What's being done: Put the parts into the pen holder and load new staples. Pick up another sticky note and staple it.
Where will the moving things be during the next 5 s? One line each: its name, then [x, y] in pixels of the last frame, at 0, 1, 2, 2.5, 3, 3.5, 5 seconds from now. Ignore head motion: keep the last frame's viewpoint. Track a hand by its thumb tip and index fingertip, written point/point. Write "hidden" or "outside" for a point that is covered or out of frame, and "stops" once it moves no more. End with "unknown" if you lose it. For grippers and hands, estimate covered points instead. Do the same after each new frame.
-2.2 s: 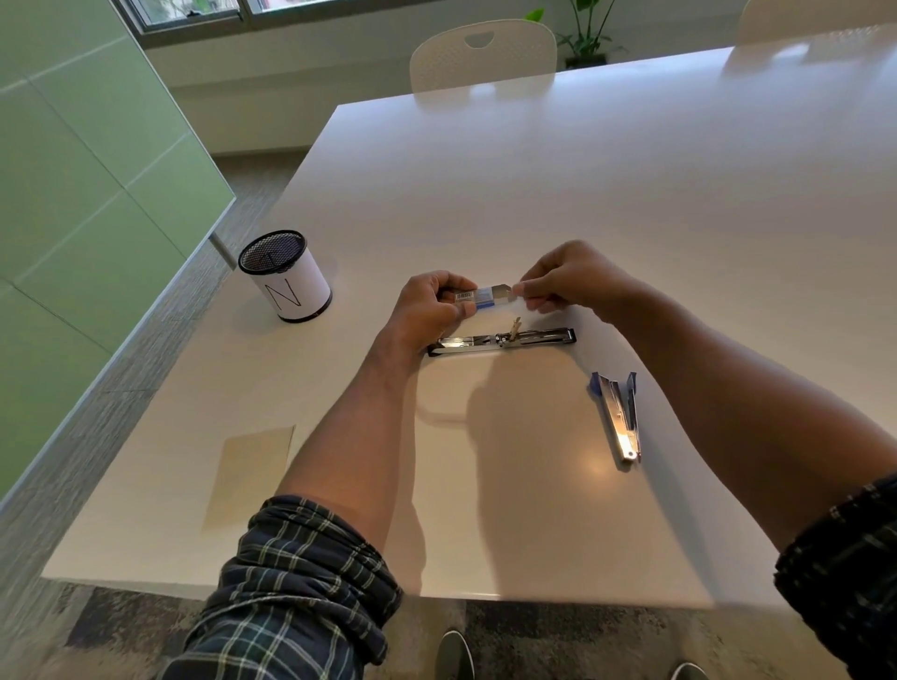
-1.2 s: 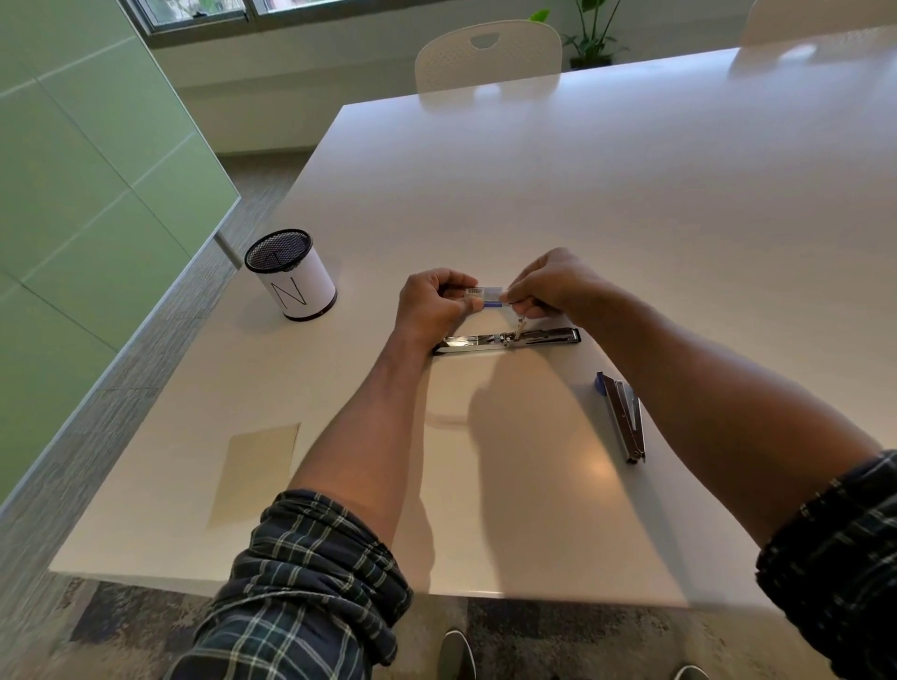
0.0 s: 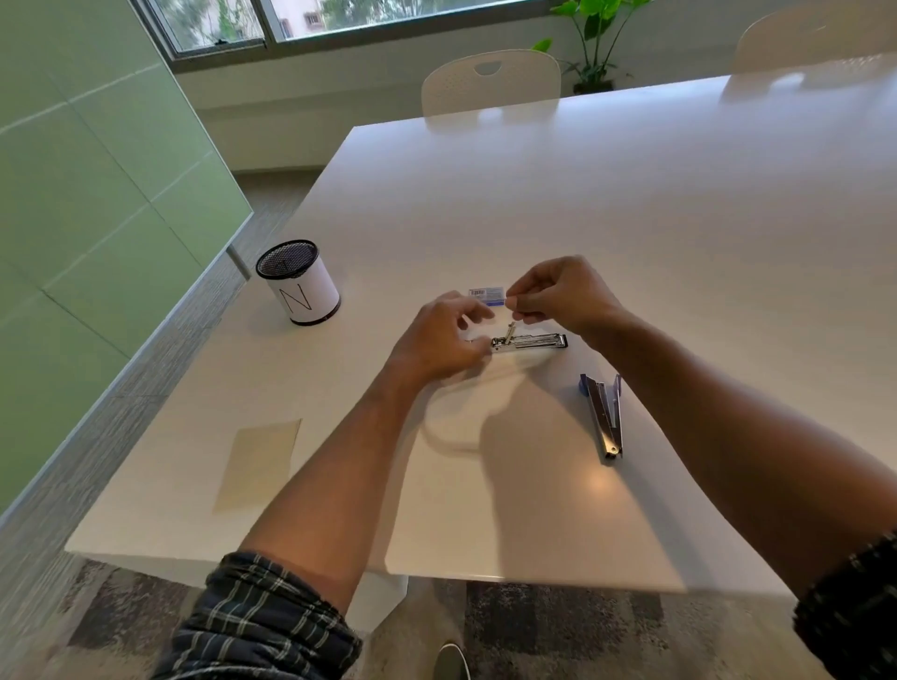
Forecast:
black and silver stapler: [500, 342] [504, 332] [502, 327] [518, 329] [508, 331] [515, 338] [308, 406]
yellow sticky note: [258, 465] [258, 465] [258, 465] [258, 465] [258, 465] [258, 465] [276, 455]
left hand: [486, 341]/[490, 321] [489, 343]/[505, 317] [483, 341]/[493, 312] [501, 339]/[490, 328] [519, 335]/[519, 315] [525, 335]/[527, 322] [282, 417]/[259, 410]
right hand: [510, 305]/[514, 299] [530, 325]/[525, 312] [543, 337]/[550, 304] [561, 320]/[550, 306] [516, 311]/[515, 292] [514, 310]/[523, 316] [298, 432]/[321, 414]

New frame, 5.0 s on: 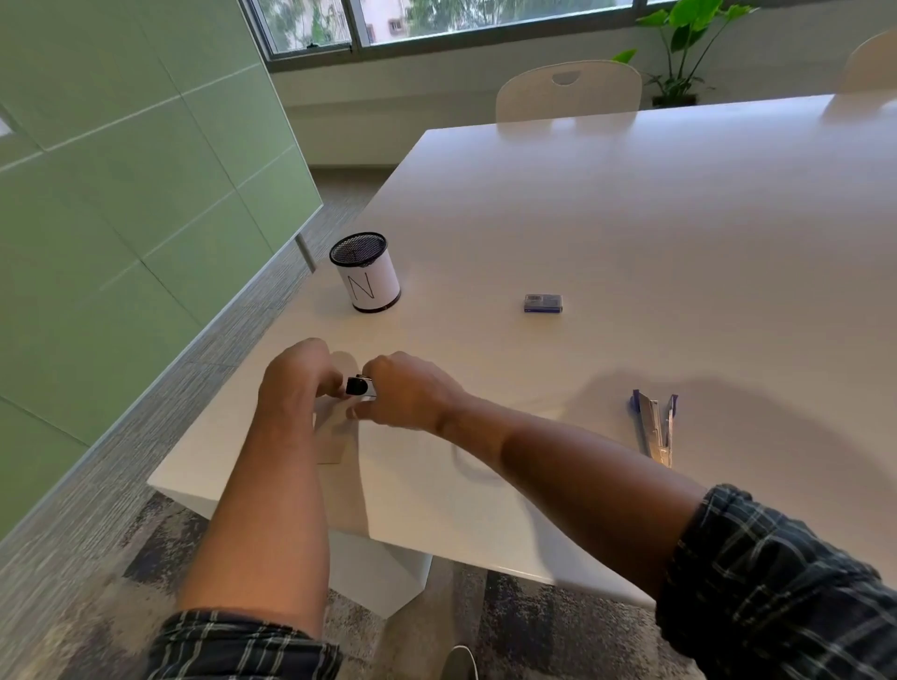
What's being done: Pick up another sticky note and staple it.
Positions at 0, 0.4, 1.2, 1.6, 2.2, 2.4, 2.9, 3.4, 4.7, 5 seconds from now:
black and silver stapler: [363, 387] [364, 372] [510, 283] [534, 312] [550, 326] [553, 328] [564, 341] [560, 352] [567, 301] [581, 306]
yellow sticky note: [331, 428] [338, 420] [468, 329] [502, 333] [516, 330] [519, 337] [528, 341] [525, 339] [543, 334] [517, 294]
left hand: [338, 394]/[319, 385] [363, 395]/[326, 383] [467, 334]/[466, 320] [474, 307]/[504, 331] [504, 321]/[516, 326] [510, 328]/[515, 332] [516, 343]/[528, 332] [522, 334]/[534, 329] [532, 342]/[527, 338] [509, 304]/[505, 300]
right hand: [353, 409]/[375, 395] [366, 385]/[388, 379] [480, 300]/[493, 292] [523, 322]/[517, 311] [560, 330]/[530, 320] [558, 332]/[538, 327] [584, 338]/[544, 338] [572, 332]/[541, 335] [541, 320]/[577, 327] [562, 280]/[557, 307]

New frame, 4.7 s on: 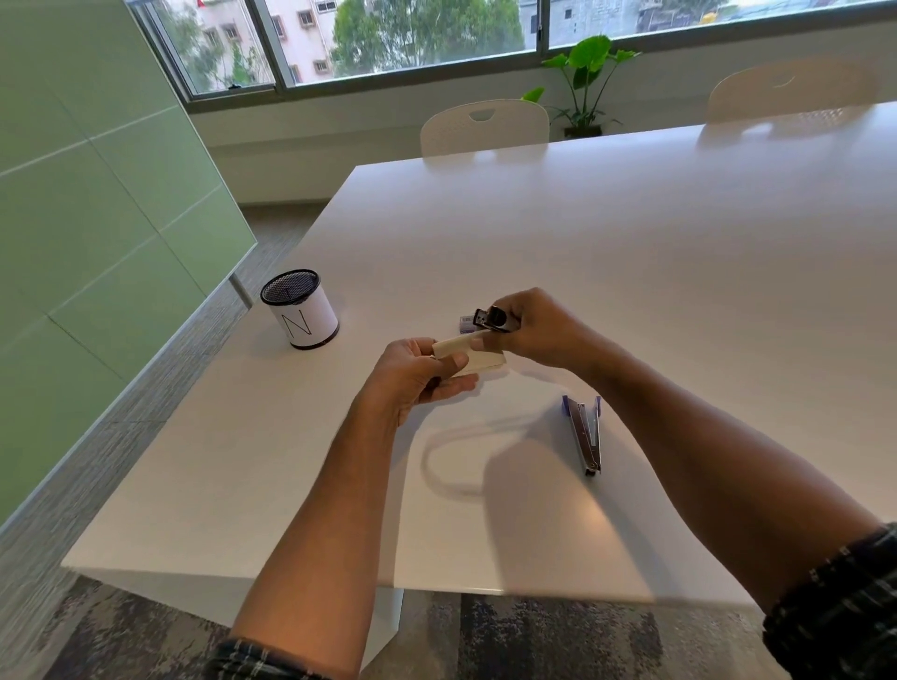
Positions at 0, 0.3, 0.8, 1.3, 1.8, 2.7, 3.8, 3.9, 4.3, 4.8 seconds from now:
black and silver stapler: [493, 320] [507, 324] [489, 326] [484, 330] [487, 339] [489, 336] [516, 311] [516, 311] [543, 297] [536, 297]
yellow sticky note: [469, 353] [442, 318] [432, 302] [452, 303] [469, 302] [473, 294] [460, 315] [458, 323] [487, 303] [481, 303]
left hand: [466, 361]/[462, 358] [441, 328]/[438, 324] [431, 314]/[425, 317] [452, 314]/[442, 317] [459, 314]/[455, 317] [479, 301]/[475, 300] [468, 338]/[474, 349] [468, 336]/[504, 349] [435, 289]/[462, 307] [449, 305]/[453, 302]
right hand: [472, 340]/[505, 343] [485, 302]/[485, 327] [483, 298]/[472, 335] [467, 310]/[461, 321] [469, 316]/[465, 328] [480, 314]/[469, 316] [480, 309]/[473, 317] [477, 317]/[472, 324] [504, 296]/[505, 306] [497, 294]/[499, 305]

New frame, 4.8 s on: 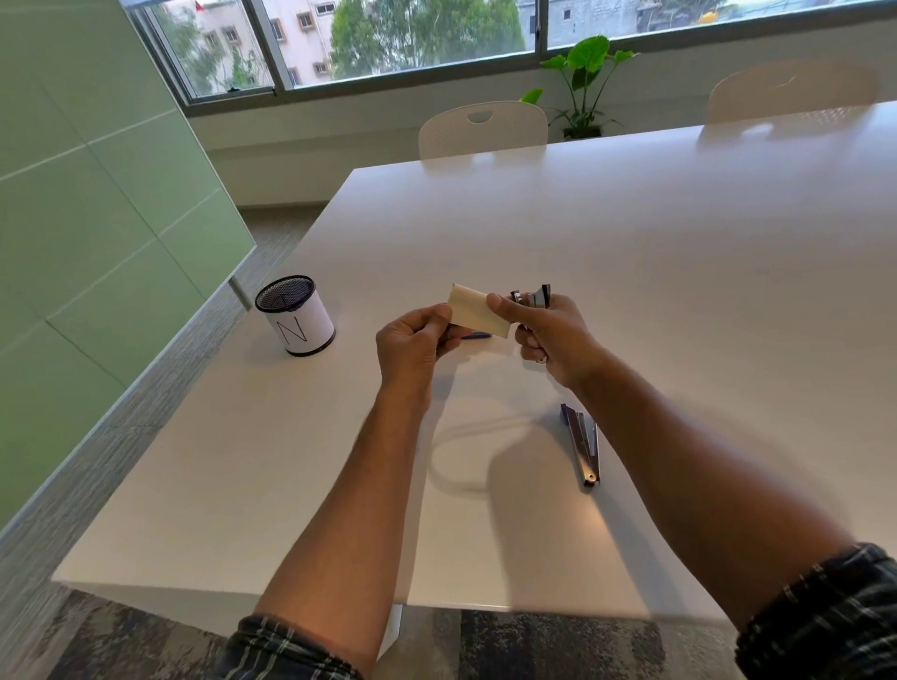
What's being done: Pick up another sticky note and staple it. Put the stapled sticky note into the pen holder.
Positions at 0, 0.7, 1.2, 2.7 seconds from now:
black and silver stapler: [534, 304] [405, 259] [322, 245] [482, 377]
yellow sticky note: [478, 310] [350, 278] [292, 266] hidden
left hand: [445, 312]/[449, 309] [313, 302]/[315, 297] [293, 320]/[282, 301] [463, 348]/[467, 353]
right hand: [494, 301]/[496, 312] [378, 285]/[386, 286] [320, 259]/[319, 265] [486, 351]/[490, 345]

